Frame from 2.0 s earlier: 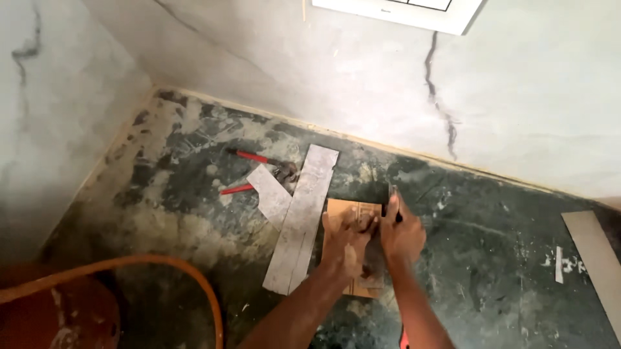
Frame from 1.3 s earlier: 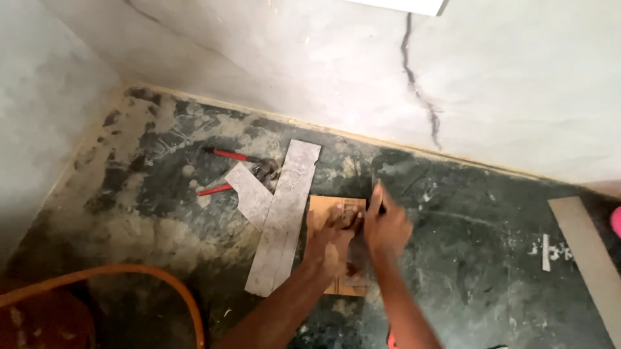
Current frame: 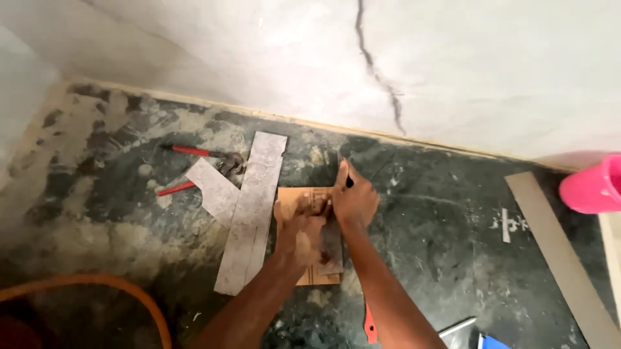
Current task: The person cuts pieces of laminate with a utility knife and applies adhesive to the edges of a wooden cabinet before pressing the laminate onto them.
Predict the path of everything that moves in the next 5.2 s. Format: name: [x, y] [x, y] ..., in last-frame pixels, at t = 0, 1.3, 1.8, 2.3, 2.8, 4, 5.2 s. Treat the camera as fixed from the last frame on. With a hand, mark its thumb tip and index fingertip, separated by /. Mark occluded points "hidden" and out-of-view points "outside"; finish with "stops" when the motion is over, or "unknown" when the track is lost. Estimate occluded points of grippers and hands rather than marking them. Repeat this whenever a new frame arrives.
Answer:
black hand plane: [343, 184] [361, 254] [361, 280] [346, 255] [346, 209] [353, 228] [344, 201]
left hand: [295, 208]/[317, 199] [337, 272]/[337, 208] [340, 280]/[332, 209] [356, 246]/[339, 197] [338, 270]/[332, 205] [342, 262]/[330, 203] [292, 231]/[324, 194]
right hand: [343, 171]/[347, 170] [361, 239]/[362, 230] [359, 270]/[359, 265] [338, 248]/[349, 221] [347, 196]/[348, 200] [352, 212]/[354, 218] [343, 186]/[347, 188]

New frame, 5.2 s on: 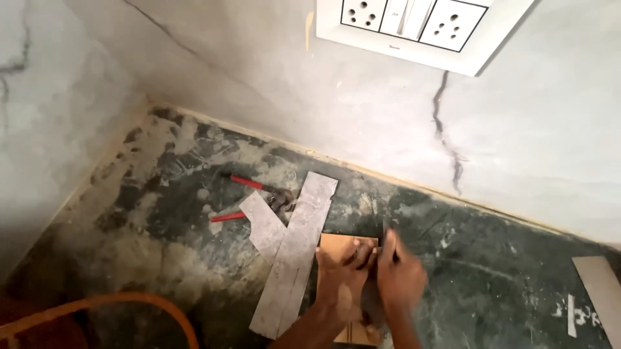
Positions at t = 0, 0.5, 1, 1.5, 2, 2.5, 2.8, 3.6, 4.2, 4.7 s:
black hand plane: [387, 254] [384, 248] [391, 288] outside [392, 269] [389, 254] [401, 340] [396, 305] [392, 317] [416, 336]
small rectangular grey laminate strip: [371, 289] [371, 287] [374, 275] [375, 295] [372, 290] [374, 292] [378, 285] [377, 275] [368, 297] [357, 282]
left hand: [329, 275]/[366, 241] [371, 321]/[369, 252] [373, 306]/[369, 246] [314, 257]/[369, 248] [345, 306]/[365, 253] [377, 311]/[374, 252] [373, 329]/[377, 253] [378, 330]/[373, 248] [365, 335]/[374, 262] [332, 308]/[335, 289]
right hand: [389, 240]/[392, 240] [387, 237]/[392, 241] [388, 283]/[398, 284] [399, 301]/[401, 310] [393, 257]/[394, 260] [390, 234]/[395, 237] [404, 328]/[403, 327] [396, 285]/[396, 297] [400, 282]/[405, 279] outside

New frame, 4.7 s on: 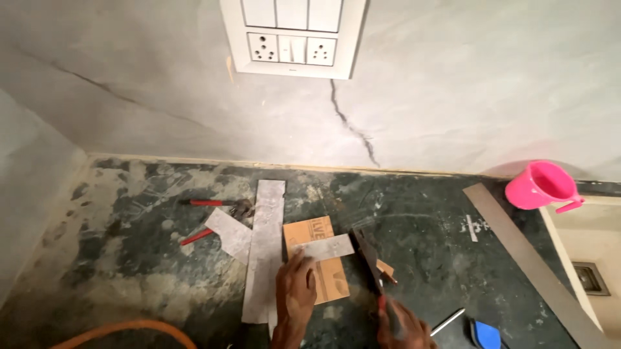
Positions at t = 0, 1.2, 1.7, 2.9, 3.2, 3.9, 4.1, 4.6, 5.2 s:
small rectangular grey laminate strip: [324, 248] [314, 260] [297, 262] hidden hidden hidden hidden hidden hidden
notched grey laminate piece: [230, 234] [230, 234] [230, 234] [316, 259] [314, 264] stops
brown printed board: [315, 260] [315, 260] [331, 270] [318, 270] stops
red utility knife: [382, 312] [421, 315] [340, 305] [348, 299] [323, 301] [326, 301] [330, 300] [335, 302] [344, 299]
left hand: [311, 274]/[309, 260] [297, 271]/[282, 253] [268, 269]/[263, 260] [312, 257]/[304, 254] [313, 267]/[302, 266] [322, 272]/[320, 248] [321, 273]/[319, 248] [327, 280]/[319, 248] [330, 284]/[317, 248]
right hand: [385, 313]/[391, 297] [411, 329]/[418, 328] [331, 318]/[345, 297] [340, 291]/[346, 287] [323, 300]/[331, 300] [325, 304]/[333, 301] [332, 305]/[336, 303] [333, 307]/[334, 300] [329, 297]/[339, 296]

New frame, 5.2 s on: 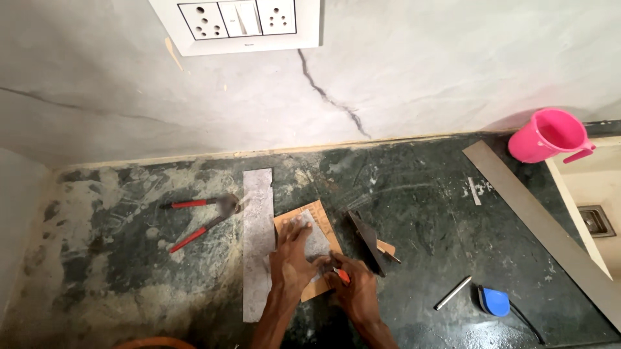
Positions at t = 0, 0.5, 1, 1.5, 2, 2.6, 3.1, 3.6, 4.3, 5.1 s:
small rectangular grey laminate strip: hidden [299, 253] [298, 248] [296, 248] [297, 249] [297, 248] [297, 247] [296, 242] [306, 256] [301, 268]
notched grey laminate piece: [312, 241] [312, 238] [312, 235] [310, 234] [311, 236] [314, 231] [314, 231] [314, 224] [318, 258] [308, 268]
red utility knife: [343, 275] [346, 269] [353, 254] [337, 238] [334, 241] [340, 252] [333, 235] [335, 233] [375, 267] [346, 255]
left hand: [328, 261]/[310, 226] [329, 257]/[309, 223] [328, 251]/[308, 220] [317, 249]/[303, 214] [318, 252]/[309, 217] [325, 251]/[308, 213] [321, 254]/[310, 214] [315, 250]/[311, 211] [330, 274]/[312, 242] [289, 263]/[275, 244]
right hand: [328, 275]/[338, 273] [333, 272]/[342, 270] [337, 260]/[346, 253] [336, 234]/[338, 237] [330, 244]/[330, 231] [350, 263]/[342, 248] [335, 240]/[332, 233] [340, 253]/[339, 248] [370, 264]/[375, 277] [345, 254]/[345, 244]

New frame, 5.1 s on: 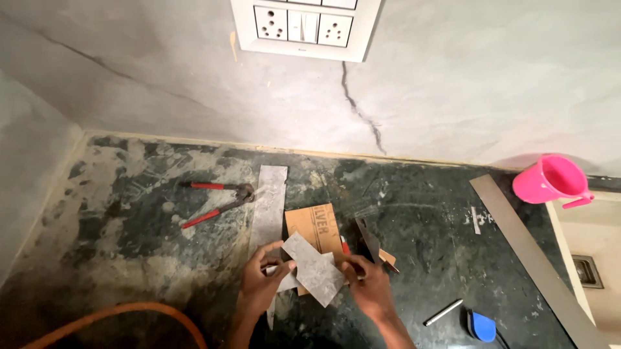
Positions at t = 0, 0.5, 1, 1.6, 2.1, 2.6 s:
small rectangular grey laminate strip: [303, 270] [307, 269] [321, 260] [328, 260] [323, 248] [320, 248]
notched grey laminate piece: [314, 269] [310, 270] [298, 293] stops
red utility knife: [346, 254] [346, 254] [346, 254] [346, 254] [356, 262] [359, 274]
left hand: [293, 264]/[281, 244] [287, 261]/[271, 250] [336, 262]/[323, 256] [340, 264]/[331, 262] [338, 251]/[334, 234] [339, 254]/[335, 236]
right hand: [347, 263]/[348, 254] [332, 269]/[332, 274] [341, 262]/[336, 265] [348, 268]/[350, 267] [353, 286]/[358, 276] [357, 303]/[369, 273]

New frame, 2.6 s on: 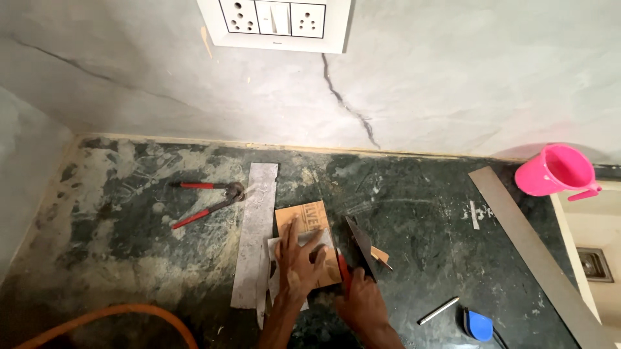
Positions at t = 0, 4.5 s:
small rectangular grey laminate strip: [305, 243] [305, 279]
left hand: [324, 249]/[321, 231] [320, 281]/[298, 255]

